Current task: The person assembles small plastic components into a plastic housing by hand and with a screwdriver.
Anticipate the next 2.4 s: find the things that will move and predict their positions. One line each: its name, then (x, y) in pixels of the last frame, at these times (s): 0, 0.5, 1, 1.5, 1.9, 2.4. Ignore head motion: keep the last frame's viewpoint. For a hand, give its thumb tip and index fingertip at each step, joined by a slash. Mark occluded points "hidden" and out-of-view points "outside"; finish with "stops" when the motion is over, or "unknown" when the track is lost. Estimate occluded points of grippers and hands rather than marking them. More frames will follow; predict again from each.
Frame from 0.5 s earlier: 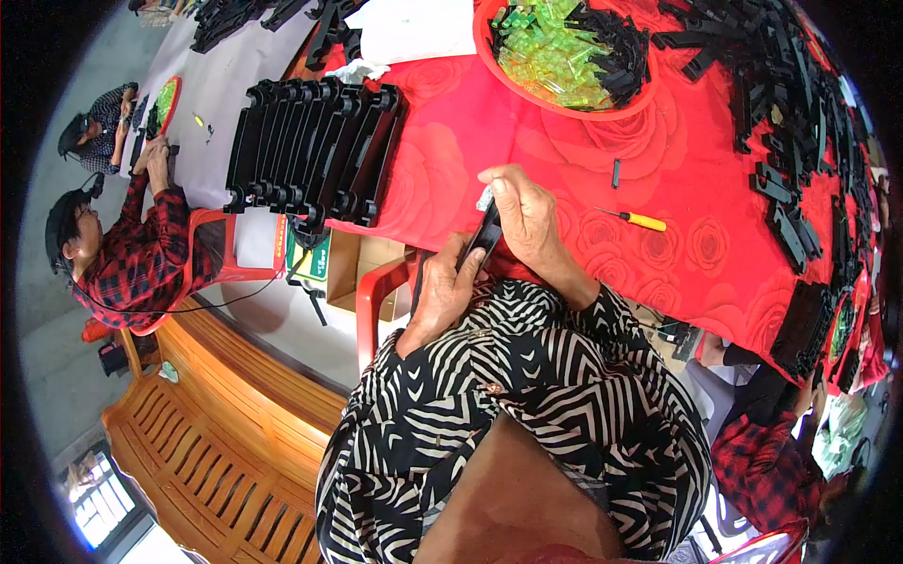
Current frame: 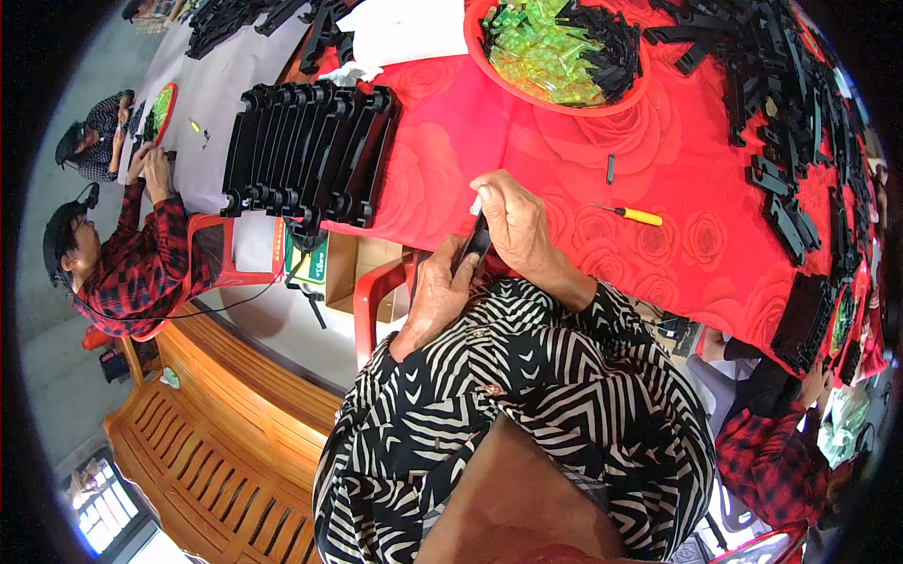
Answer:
long black plastic level housing: (474, 248) (482, 240) (447, 234) (423, 241) (419, 239) (406, 245)
left hand: (474, 257)/(469, 248) (474, 254)/(469, 247) (446, 249)/(459, 254) (428, 261)/(454, 259) (424, 274)/(449, 260) (401, 283)/(453, 278)
right hand: (483, 186)/(481, 190) (496, 171)/(496, 176) (600, 163)/(614, 155) (608, 163)/(618, 157) stops

